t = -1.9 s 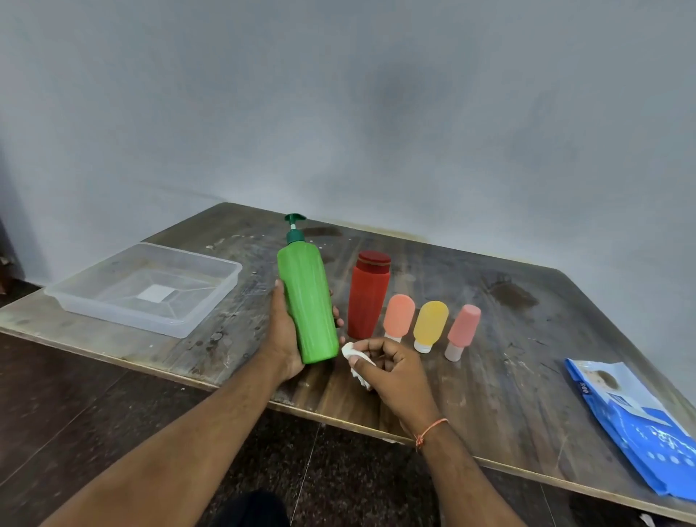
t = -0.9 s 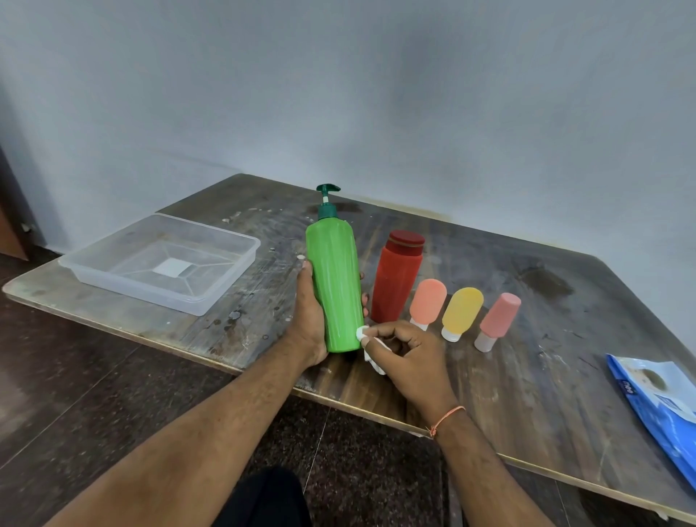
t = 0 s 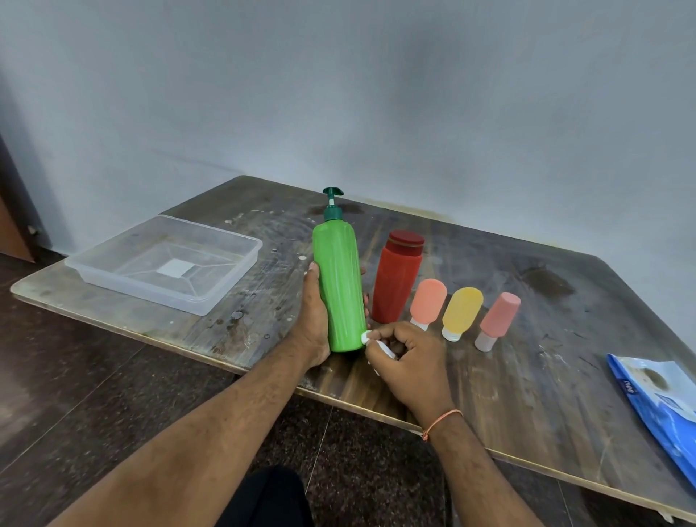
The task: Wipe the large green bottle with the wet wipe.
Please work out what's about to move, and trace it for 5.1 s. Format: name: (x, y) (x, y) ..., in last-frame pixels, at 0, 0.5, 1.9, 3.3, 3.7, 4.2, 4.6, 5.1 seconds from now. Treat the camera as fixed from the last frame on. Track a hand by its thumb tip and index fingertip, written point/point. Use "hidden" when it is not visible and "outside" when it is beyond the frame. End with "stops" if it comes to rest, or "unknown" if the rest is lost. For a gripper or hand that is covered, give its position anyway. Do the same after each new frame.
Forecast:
white wet wipe: (378, 346) (370, 349) (362, 356) (359, 345) (363, 335) (359, 332) (358, 337) (367, 341)
right hand: (371, 342)/(369, 338) (365, 348)/(360, 340) (355, 349)/(350, 344) (353, 337)/(350, 334) (359, 330)/(355, 326) (354, 330)/(349, 320) (354, 332)/(348, 325) (362, 334)/(357, 332)

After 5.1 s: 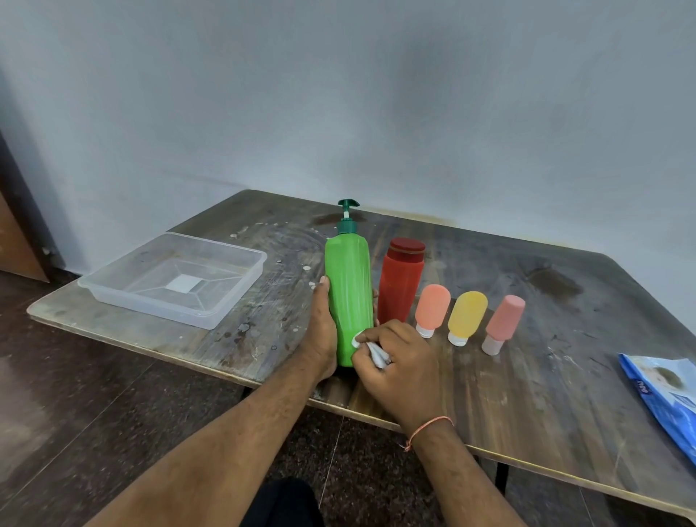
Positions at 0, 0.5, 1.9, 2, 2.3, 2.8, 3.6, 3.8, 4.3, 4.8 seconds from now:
white wet wipe: (372, 349) (373, 342) (381, 338) (384, 341) (382, 336) (385, 337) (384, 334) (388, 336) (381, 332) (389, 337)
right hand: (367, 342)/(362, 340) (369, 338)/(363, 333) (377, 338)/(370, 331) (378, 340)/(374, 334) (378, 336)/(372, 330) (379, 334)/(374, 327) (379, 333)/(373, 327) (382, 334)/(379, 329) (378, 331)/(372, 325) (382, 334)/(377, 330)

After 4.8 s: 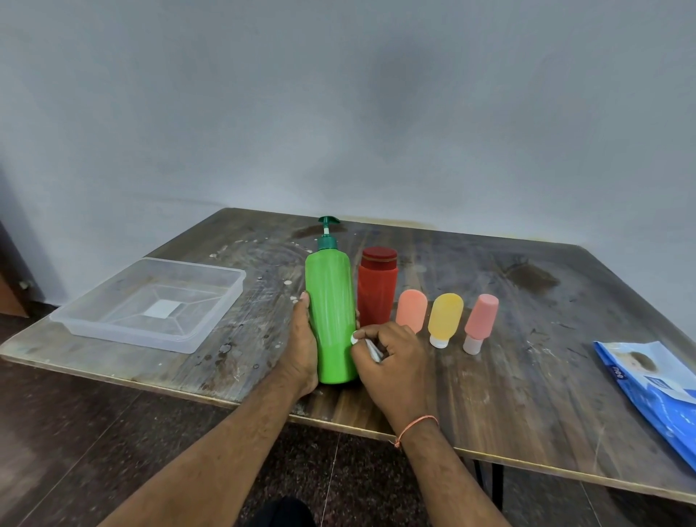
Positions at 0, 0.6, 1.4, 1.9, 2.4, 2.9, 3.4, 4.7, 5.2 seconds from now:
white wet wipe: (368, 346) (362, 345) (362, 343) (350, 349) (354, 337) (347, 340) (356, 329) (353, 330) (348, 329)
left hand: (305, 294)/(353, 308) (306, 293)/(352, 310) (313, 292)/(354, 313) (318, 291)/(357, 316) (323, 296)/(361, 318) (322, 296)/(359, 321) (319, 298)/(358, 315) (309, 298)/(352, 310) (304, 298)/(348, 309)
right hand: (361, 344)/(356, 340) (358, 343)/(350, 337) (359, 342)/(353, 334) (347, 349)/(340, 343) (354, 340)/(350, 330) (348, 346)/(339, 338) (354, 331)/(349, 324) (348, 325)/(345, 321) (345, 328)/(339, 324)

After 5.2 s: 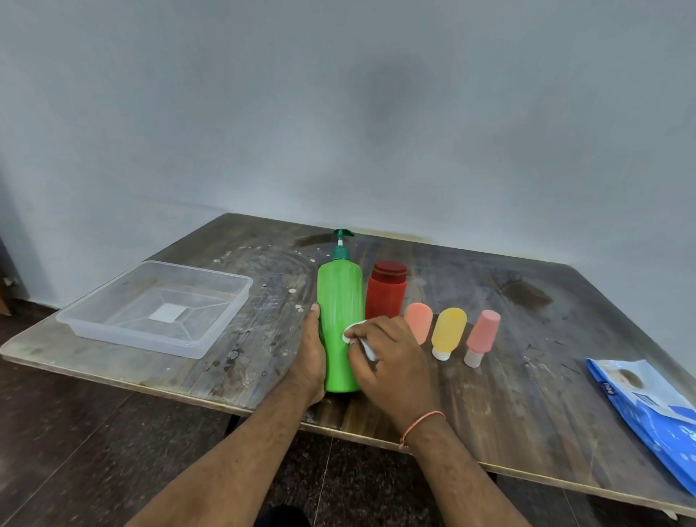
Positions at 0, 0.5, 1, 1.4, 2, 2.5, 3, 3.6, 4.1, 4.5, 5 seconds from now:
white wet wipe: (360, 340) (380, 334) (374, 332) (376, 330) (367, 316) (383, 321) (371, 313) (377, 305) (378, 318) (385, 310) (375, 295)
left hand: (315, 308)/(356, 320) (318, 310)/(358, 320) (318, 309)/(356, 318) (321, 309)/(363, 317) (323, 307)/(370, 319) (328, 303)/(374, 322) (325, 306)/(373, 323) (327, 306)/(373, 327) (326, 306)/(372, 326) (328, 308)/(374, 332) (327, 308)/(376, 333)
right hand: (357, 339)/(352, 335) (375, 332)/(371, 327) (370, 333)/(365, 328) (373, 331)/(369, 326) (370, 324)/(366, 319) (378, 319)/(374, 315) (371, 319)/(366, 314) (378, 311)/(371, 306) (375, 315)/(369, 312) (379, 308)/(375, 304) (379, 303)/(371, 296)

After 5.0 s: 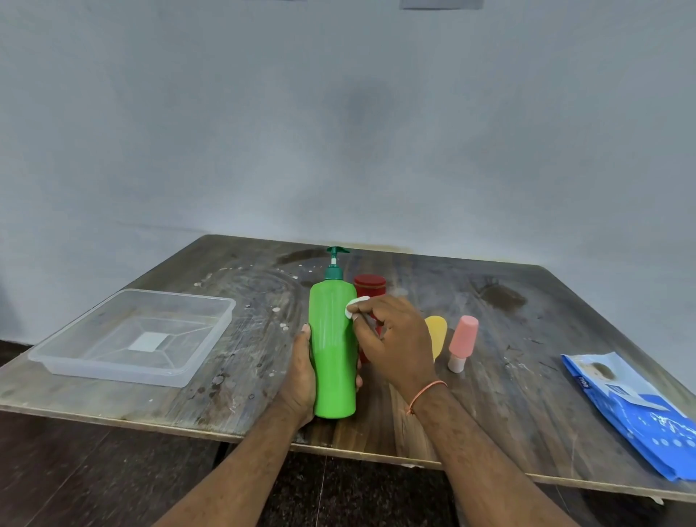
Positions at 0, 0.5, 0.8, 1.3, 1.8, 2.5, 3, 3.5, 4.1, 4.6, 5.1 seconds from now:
white wet wipe: (357, 310) (369, 319) (368, 318) (368, 298) (358, 304) (352, 308) (345, 305) (324, 307) (331, 316) (335, 342) (332, 348)
left hand: (310, 325)/(360, 347) (316, 325)/(362, 350) (316, 327)/(364, 353) (315, 326)/(363, 353) (318, 328)/(366, 356) (323, 329)/(367, 358) (325, 333)/(368, 363) (319, 337)/(363, 363) (318, 336)/(361, 361) (319, 335)/(352, 347) (322, 346)/(345, 356)
right hand: (361, 317)/(353, 310) (364, 316)/(360, 314) (364, 314)/(359, 311) (370, 303)/(362, 299) (359, 307)/(352, 305) (345, 305)/(343, 302) (340, 302)/(340, 297) (327, 308)/(329, 307) (328, 317)/(333, 315) (326, 339)/(332, 339) (326, 346)/(329, 348)

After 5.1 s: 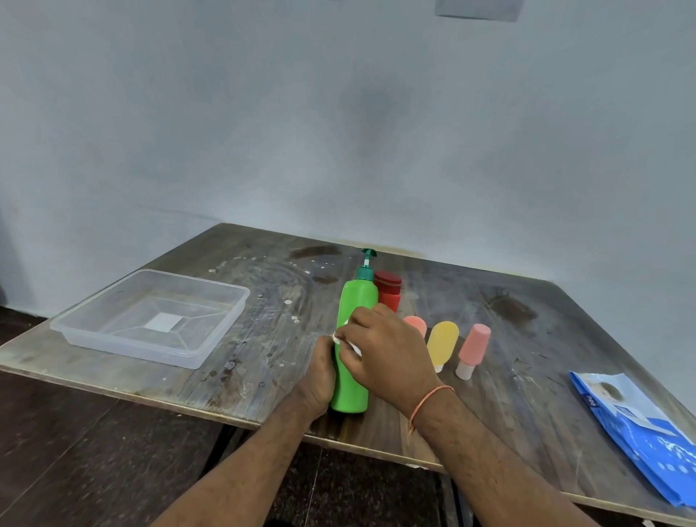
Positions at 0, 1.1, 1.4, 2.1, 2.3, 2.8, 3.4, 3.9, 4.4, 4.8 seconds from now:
white wet wipe: (347, 343) (347, 360) (347, 356) (362, 345) (366, 335) (362, 348) (356, 343) (363, 329) (361, 333) (369, 328)
right hand: (342, 341)/(344, 343) (344, 360)/(341, 359) (346, 358)/(342, 357) (360, 344)/(358, 342) (363, 333)/(361, 329) (355, 339)/(354, 338) (348, 335)/(347, 333) (359, 318)/(357, 316) (354, 325)/(353, 324) (363, 321)/(361, 319)

